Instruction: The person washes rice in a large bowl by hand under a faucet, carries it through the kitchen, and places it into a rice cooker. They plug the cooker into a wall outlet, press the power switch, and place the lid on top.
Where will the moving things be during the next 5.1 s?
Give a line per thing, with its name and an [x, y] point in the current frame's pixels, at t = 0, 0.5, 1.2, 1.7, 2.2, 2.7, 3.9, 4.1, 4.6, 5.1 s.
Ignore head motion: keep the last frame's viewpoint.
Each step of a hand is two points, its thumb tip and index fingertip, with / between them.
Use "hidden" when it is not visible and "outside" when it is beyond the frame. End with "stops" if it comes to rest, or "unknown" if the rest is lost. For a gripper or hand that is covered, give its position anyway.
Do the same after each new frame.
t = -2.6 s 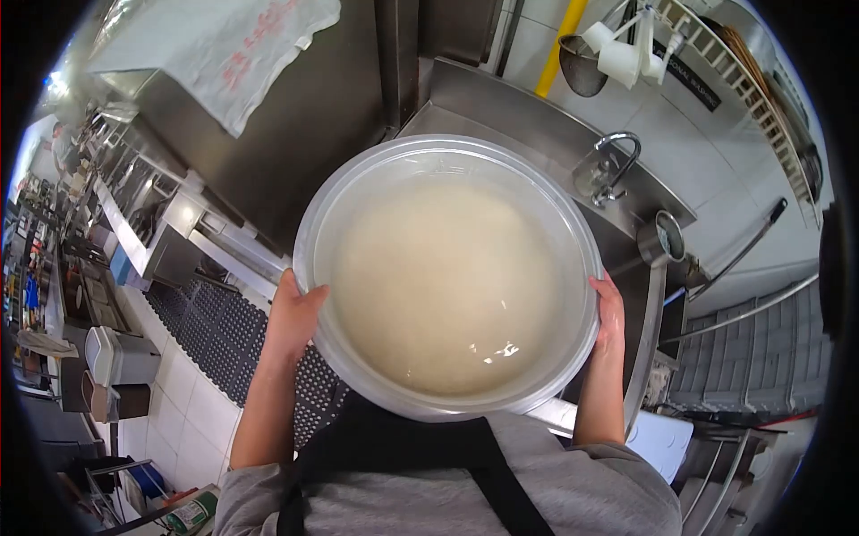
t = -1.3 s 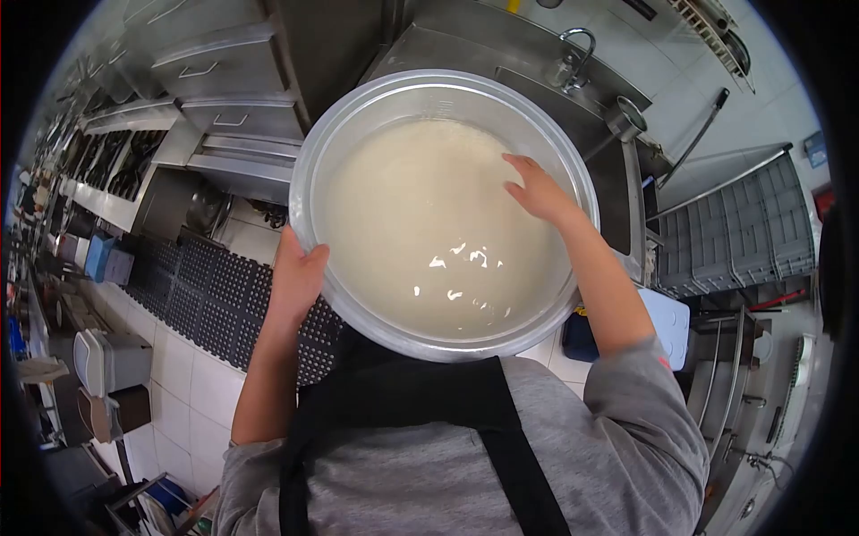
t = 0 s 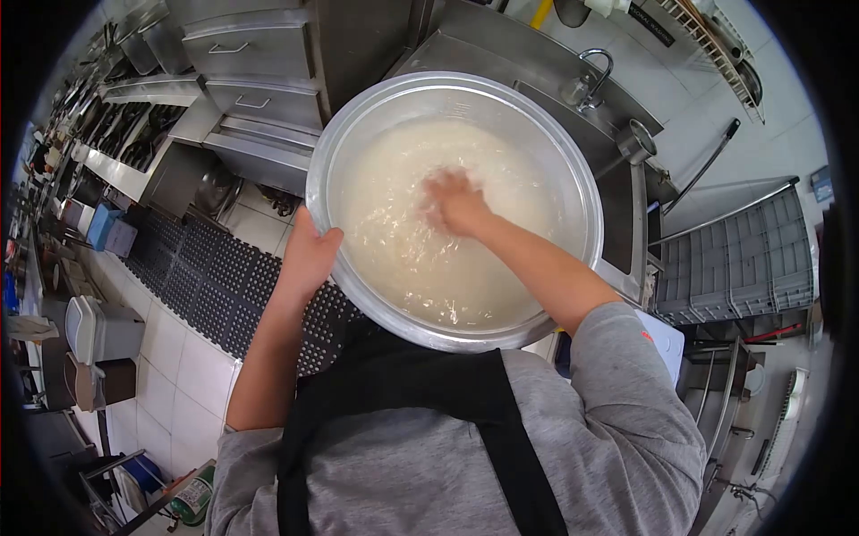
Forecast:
right hand: [426, 218]/[427, 185] [500, 240]/[494, 210] [537, 287]/[534, 281] [458, 224]/[454, 236] [429, 169]/[433, 161] [405, 230]/[385, 210] [499, 257]/[493, 228] [511, 289]/[500, 260] [452, 317]/[467, 311] [431, 179]/[458, 201]

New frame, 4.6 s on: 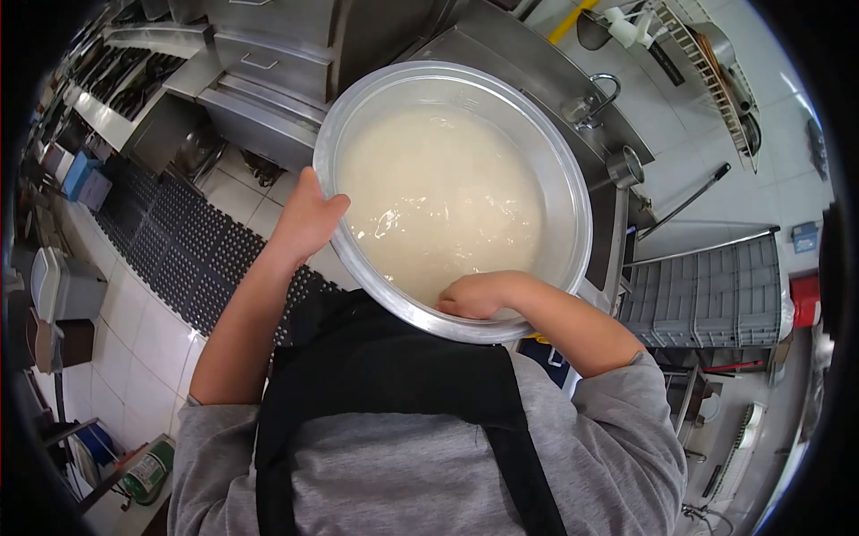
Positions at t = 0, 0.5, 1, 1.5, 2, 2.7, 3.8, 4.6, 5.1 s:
large metal rice bowl: [452, 201] [445, 203] [445, 203] [443, 204] [438, 207] [436, 198] [433, 205] stops
right hand: [439, 310]/[451, 306] [440, 168]/[455, 195] [400, 197]/[423, 194] [479, 179]/[478, 203] [500, 201]/[500, 232] [477, 121]/[468, 160] [454, 145]/[458, 182] [405, 181]/[408, 189] [516, 193]/[504, 227]

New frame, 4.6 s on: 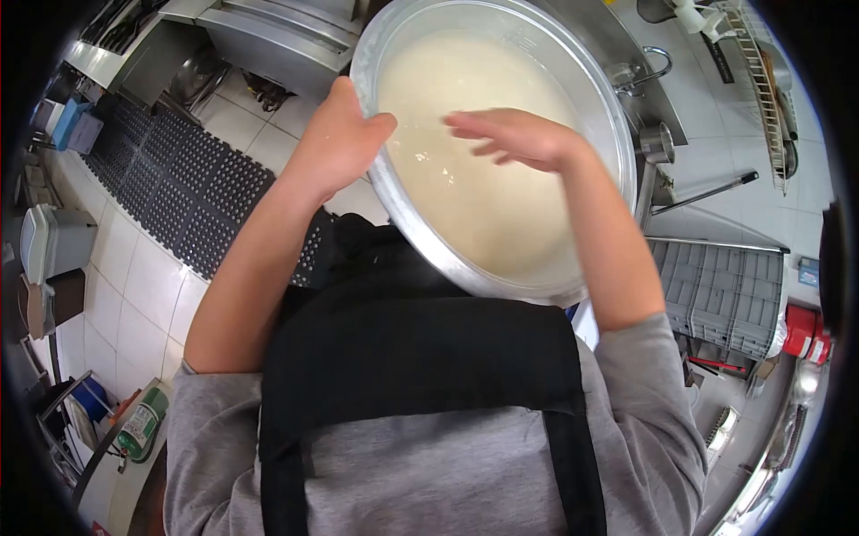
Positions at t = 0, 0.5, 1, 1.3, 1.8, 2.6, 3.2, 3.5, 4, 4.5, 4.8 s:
large metal rice bowl: [493, 150] [492, 156] [491, 156] [492, 154] [494, 154] [493, 135] [485, 134] [486, 143] [487, 152] stops
right hand: [462, 116]/[453, 126] [573, 153]/[545, 183] [558, 156]/[541, 183] [478, 193]/[458, 200] [584, 85]/[560, 121] outside/[464, 44] [432, 8]/[438, 56] [410, 78]/[407, 127] [524, 94]/[510, 139] [518, 143]/[484, 180] unknown

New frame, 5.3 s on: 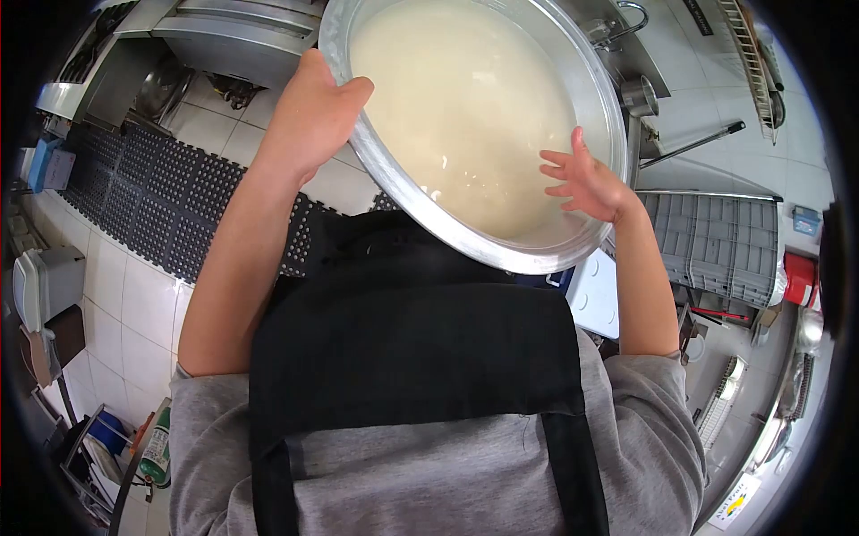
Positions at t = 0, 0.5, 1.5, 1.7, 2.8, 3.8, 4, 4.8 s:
large metal rice bowl: [472, 115] [484, 106] [490, 104] [492, 104] [485, 109] [512, 63] [522, 31] outside
right hand: [571, 129]/[540, 158] [469, 143]/[468, 150] [384, 115]/[383, 87] [455, 127]/[438, 96] [520, 80]/[512, 117] [612, 114]/[614, 112] [605, 77]/[604, 78] [613, 59]/[619, 62]

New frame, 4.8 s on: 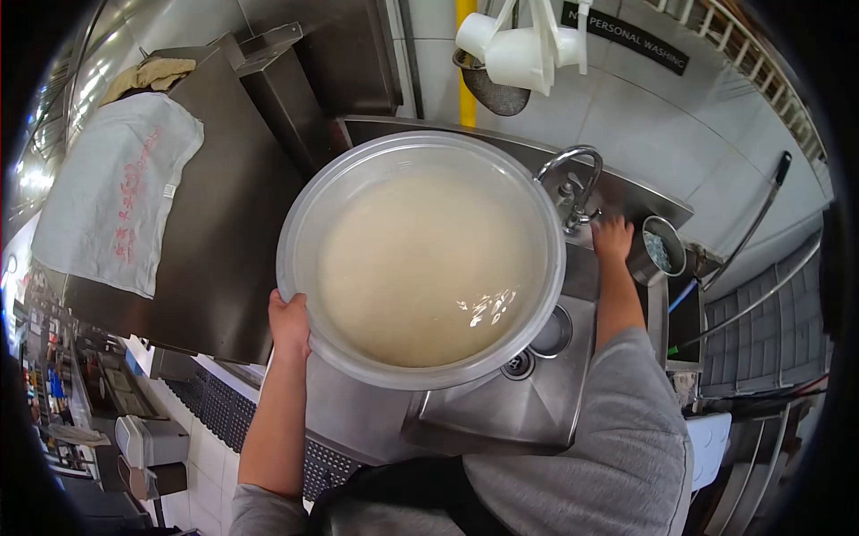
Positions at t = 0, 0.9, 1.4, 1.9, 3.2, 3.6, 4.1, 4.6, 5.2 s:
large metal rice bowl: [420, 260] [423, 258] [420, 259] [417, 261] [406, 308] [368, 405] [328, 495] [312, 506] outside
left hand: [302, 295]/[297, 283] [306, 290]/[300, 279] [305, 290]/[296, 278] [306, 291]/[298, 280] [303, 372]/[294, 362] [279, 458]/[269, 444] outside/[264, 527] outside outside
right hand: [595, 231]/[607, 225] [575, 237]/[599, 224] [587, 243]/[597, 233] [592, 210]/[598, 220] [564, 255]/[550, 253] [544, 336]/[532, 328] [478, 431]/[494, 406] [259, 349]/[302, 331] [175, 450]/[193, 429]

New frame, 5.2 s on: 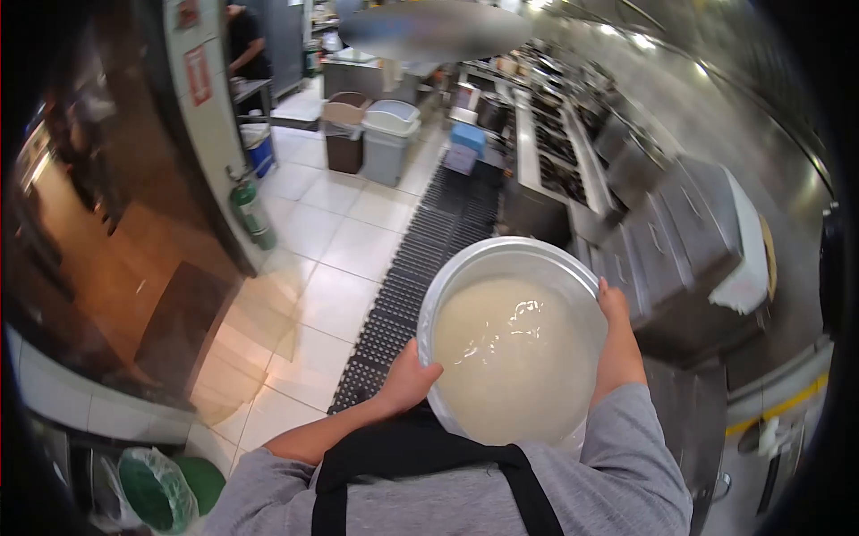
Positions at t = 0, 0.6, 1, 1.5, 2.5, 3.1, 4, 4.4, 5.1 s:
large metal rice bowl: [517, 346] [386, 211] [347, 137] [327, 90] [289, 62] [291, 51] [295, 46] [289, 47] [284, 48]
left hand: [438, 364]/[429, 346] [323, 230]/[316, 226] [301, 146]/[294, 148] [297, 94]/[293, 95] [271, 66]/[268, 67] [274, 55]/[271, 56] [279, 47]/[277, 48] [276, 48]/[274, 49] [269, 50]/[267, 51]
right hand: [601, 276]/[606, 294] [437, 144]/[448, 158] [379, 94]/[391, 102] [357, 60]/[366, 67] [303, 41]/[309, 46] [298, 36]/[303, 40] [311, 33]/[316, 36] [301, 35]/[305, 39] [290, 38]/[293, 42]

